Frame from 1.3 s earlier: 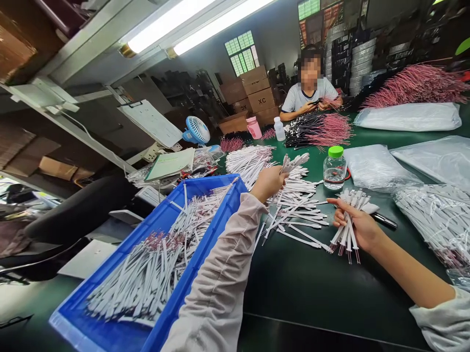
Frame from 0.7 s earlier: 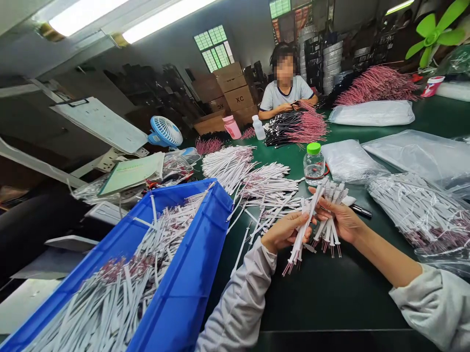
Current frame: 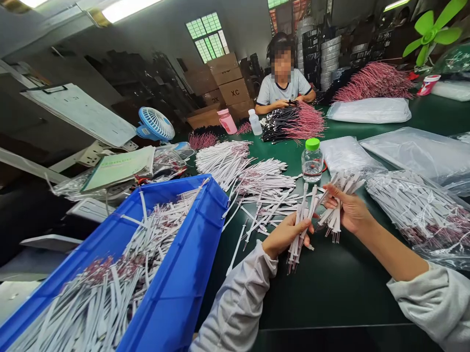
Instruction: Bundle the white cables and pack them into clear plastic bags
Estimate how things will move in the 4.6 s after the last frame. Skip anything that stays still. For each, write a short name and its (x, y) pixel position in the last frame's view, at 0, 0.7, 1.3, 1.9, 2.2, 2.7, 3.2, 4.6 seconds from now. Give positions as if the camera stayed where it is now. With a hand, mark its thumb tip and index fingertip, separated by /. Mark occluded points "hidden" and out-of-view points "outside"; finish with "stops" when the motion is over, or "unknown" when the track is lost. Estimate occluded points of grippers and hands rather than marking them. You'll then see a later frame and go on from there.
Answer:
bundle of white cables: (338, 202) (327, 211) (327, 213) (328, 216) (326, 212) (310, 213) (328, 219) (336, 201)
small handful of white cables: (301, 227) (301, 225) (302, 231) (302, 235) (304, 238) (294, 226) (303, 226) hidden
left hand: (313, 218)/(315, 221) (313, 218)/(316, 219) (308, 213)/(309, 218) (312, 217)/(315, 225) (312, 222)/(312, 223) (302, 219)/(300, 214) (308, 217)/(301, 216) (275, 188)/(276, 182)
right hand: (328, 184)/(330, 188) (314, 201)/(311, 201) (312, 200)/(315, 205) (312, 199)/(310, 201) (311, 199)/(314, 202) (312, 224)/(319, 222) (310, 205)/(314, 210) (314, 199)/(312, 206)

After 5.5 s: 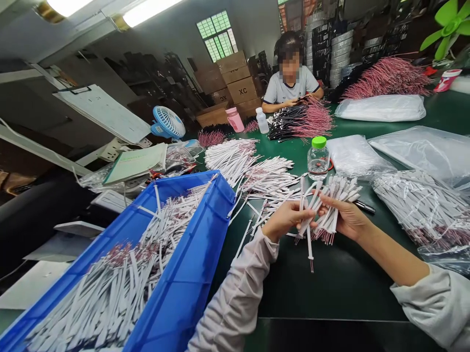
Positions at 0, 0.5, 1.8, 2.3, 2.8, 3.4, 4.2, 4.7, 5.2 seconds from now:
bundle of white cables: (334, 205) (332, 206) (330, 211) (332, 208) (331, 209) (330, 209) (328, 218) (333, 208) (340, 201)
small handful of white cables: (307, 217) (311, 224) (314, 225) (302, 233) (308, 224) (311, 230) (310, 233) hidden hidden
left hand: (320, 212)/(319, 214) (317, 215)/(318, 224) (321, 222)/(325, 236) (318, 224)/(320, 237) (318, 216)/(318, 223) (317, 213)/(319, 222) (317, 215)/(323, 227) (306, 207)/(308, 212) (279, 185)/(278, 185)
right hand: (321, 197)/(315, 194) (316, 200)/(317, 199) (317, 200)/(317, 198) (320, 198)/(314, 197) (318, 200)/(321, 198) (315, 207)/(316, 216) (313, 209)/(319, 221) (321, 195)/(322, 198) (329, 187)/(328, 190)

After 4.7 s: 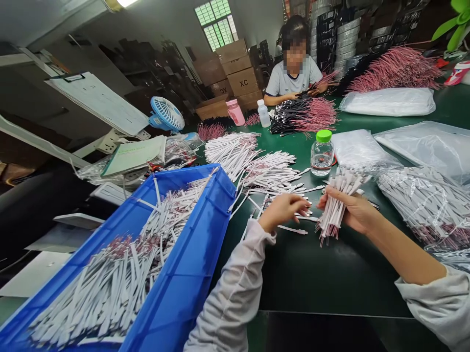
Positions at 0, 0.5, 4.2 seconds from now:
bundle of white cables: (337, 203) (344, 197) outside
left hand: (309, 202)/(310, 208) (281, 180)/(280, 180) outside/(453, 269)
right hand: (326, 191)/(326, 194) (334, 182)/(331, 186) outside

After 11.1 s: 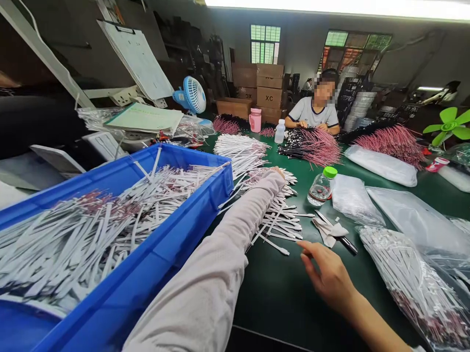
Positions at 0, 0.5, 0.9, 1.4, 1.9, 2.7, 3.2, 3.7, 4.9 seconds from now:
bundle of white cables: hidden hidden hidden (333, 222) (358, 258) (364, 268) (328, 300) (281, 343) outside
right hand: (306, 259)/(298, 247) (300, 232)/(295, 225) (301, 223)/(296, 207) (334, 237)/(333, 234) (351, 244)/(347, 246) (344, 256)/(347, 255) unknown

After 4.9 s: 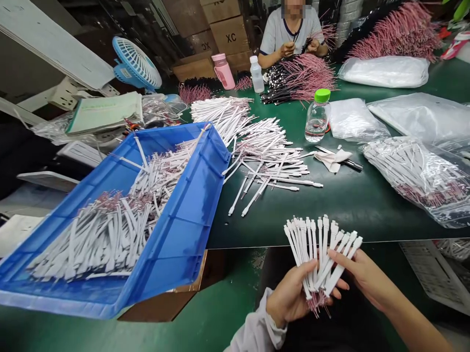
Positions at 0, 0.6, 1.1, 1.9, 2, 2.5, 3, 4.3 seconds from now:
bundle of white cables: (320, 259) (320, 263) (326, 263) (329, 267) (327, 265) (332, 271) (333, 265) (345, 259)
left hand: (314, 255)/(339, 271) (311, 257)/(345, 282) (310, 251)/(349, 284) (339, 284)/(358, 285) (338, 280)/(352, 284) (336, 282)/(353, 295) (325, 259)/(360, 296) (333, 299)/(345, 311)
right hand: (327, 249)/(325, 266) (323, 249)/(317, 256) (321, 259)/(312, 259) (329, 249)/(325, 252) (330, 250)/(323, 253) (326, 257)/(310, 253) (333, 256)/(323, 257) (333, 253)/(324, 251)

